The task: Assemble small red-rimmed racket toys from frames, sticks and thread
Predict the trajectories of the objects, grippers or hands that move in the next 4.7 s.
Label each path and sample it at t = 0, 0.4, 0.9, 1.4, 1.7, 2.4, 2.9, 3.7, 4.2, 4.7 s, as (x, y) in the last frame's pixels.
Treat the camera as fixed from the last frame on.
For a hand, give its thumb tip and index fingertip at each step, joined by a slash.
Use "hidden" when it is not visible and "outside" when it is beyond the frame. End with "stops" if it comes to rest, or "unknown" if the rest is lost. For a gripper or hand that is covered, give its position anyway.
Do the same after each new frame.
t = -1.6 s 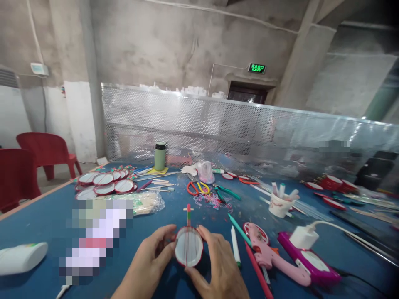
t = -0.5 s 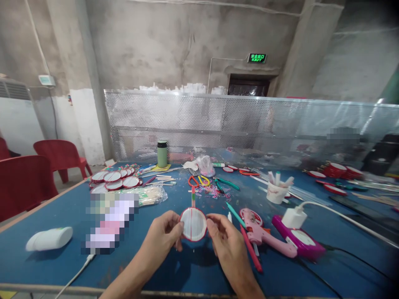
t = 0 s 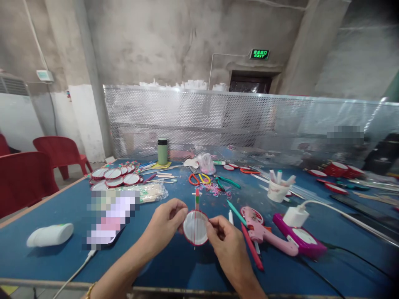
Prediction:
red-rimmed racket toy with stick: (196, 228) (196, 231) (195, 231) (195, 231) (195, 231) (195, 233) (196, 233) (195, 232) (189, 233) (188, 230)
left hand: (189, 210)/(189, 217) (191, 214)/(192, 219) (189, 218)/(191, 222) (189, 217)/(190, 222) (189, 216)/(190, 220) (190, 218)/(192, 220) (189, 219)/(191, 221) (189, 217)/(191, 218) (186, 223)/(185, 234) (190, 222)/(183, 229)
right hand: (206, 221)/(206, 231) (205, 224)/(205, 234) (204, 224)/(206, 236) (204, 225)/(206, 236) (204, 225)/(206, 236) (203, 224)/(205, 236) (203, 223)/(205, 236) (204, 224)/(205, 235) (199, 224)/(198, 234) (198, 226)/(196, 224)

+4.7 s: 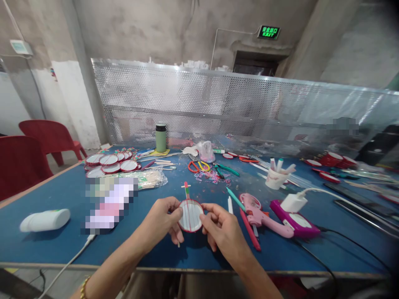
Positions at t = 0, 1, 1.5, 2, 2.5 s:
right hand: (200, 212)/(197, 210) (195, 223)/(195, 212) (193, 225)/(195, 214) (195, 222)/(196, 213) (199, 220)/(201, 206)

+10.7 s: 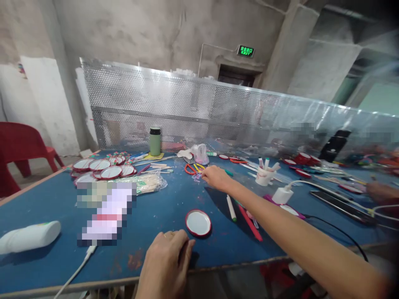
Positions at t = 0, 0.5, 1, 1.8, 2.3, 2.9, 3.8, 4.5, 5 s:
thin pale elastic thread: hidden hidden (200, 173) (211, 158) (210, 161) (208, 164) (211, 166) (211, 167) (215, 169)
left hand: (188, 238)/(185, 254) (186, 242)/(186, 254) (187, 243)/(189, 252) (207, 160)/(210, 163) (210, 165)/(208, 168) (213, 166)/(209, 169) (210, 171)/(208, 172) (213, 170)/(209, 173) (215, 171)/(212, 173)
right hand: (206, 176)/(204, 180) (199, 177)/(198, 178) (202, 179)/(202, 183) (210, 162)/(212, 165) (210, 162)/(212, 163) (208, 166)/(211, 168) (213, 166)/(218, 170) (215, 171)/(216, 173) (219, 170)/(220, 172)

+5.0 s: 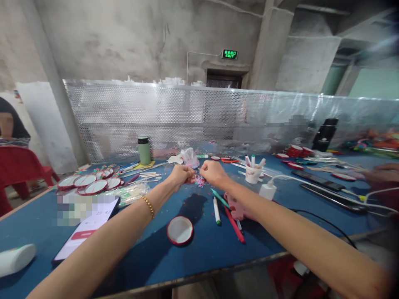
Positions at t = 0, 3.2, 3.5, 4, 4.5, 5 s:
round red-rimmed white frame: (180, 231) outside outside outside outside (159, 291)
thin pale elastic thread: (197, 172) (211, 280) outside (196, 296) (142, 294) (161, 277)
left hand: (198, 173)/(193, 176) outside/(195, 270) outside/(197, 280) outside/(190, 274) outside/(137, 275) outside/(150, 274)
right hand: (202, 172)/(202, 174) outside/(205, 263) outside/(191, 286) unknown

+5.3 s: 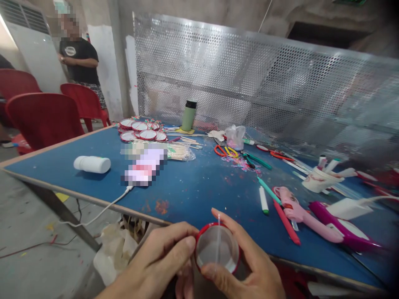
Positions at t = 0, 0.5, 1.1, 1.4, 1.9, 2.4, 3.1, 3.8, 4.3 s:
round red-rimmed white frame: (218, 250) (221, 265) (214, 235) (215, 236) (215, 242) (225, 255) (237, 234) (239, 215) (231, 200)
thin pale elastic thread: (219, 239) (211, 256) (202, 231) (204, 232) (202, 238) (215, 249) (230, 232) (230, 212) hidden
left hand: (202, 238)/(206, 262) (205, 246)/(197, 267) (204, 215)/(205, 233) (206, 215)/(205, 237) (205, 222)/(206, 245) (210, 239)/(210, 247) (229, 250)/(221, 251) (244, 205)/(223, 219) (229, 191)/(221, 201)
right hand: (205, 259)/(215, 214) (199, 274)/(204, 238) (216, 260)/(214, 229) (219, 260)/(218, 229) (231, 259)/(221, 234) (228, 247)/(214, 234) (242, 227)/(229, 222) (244, 206)/(229, 204) (291, 163)/(284, 169)

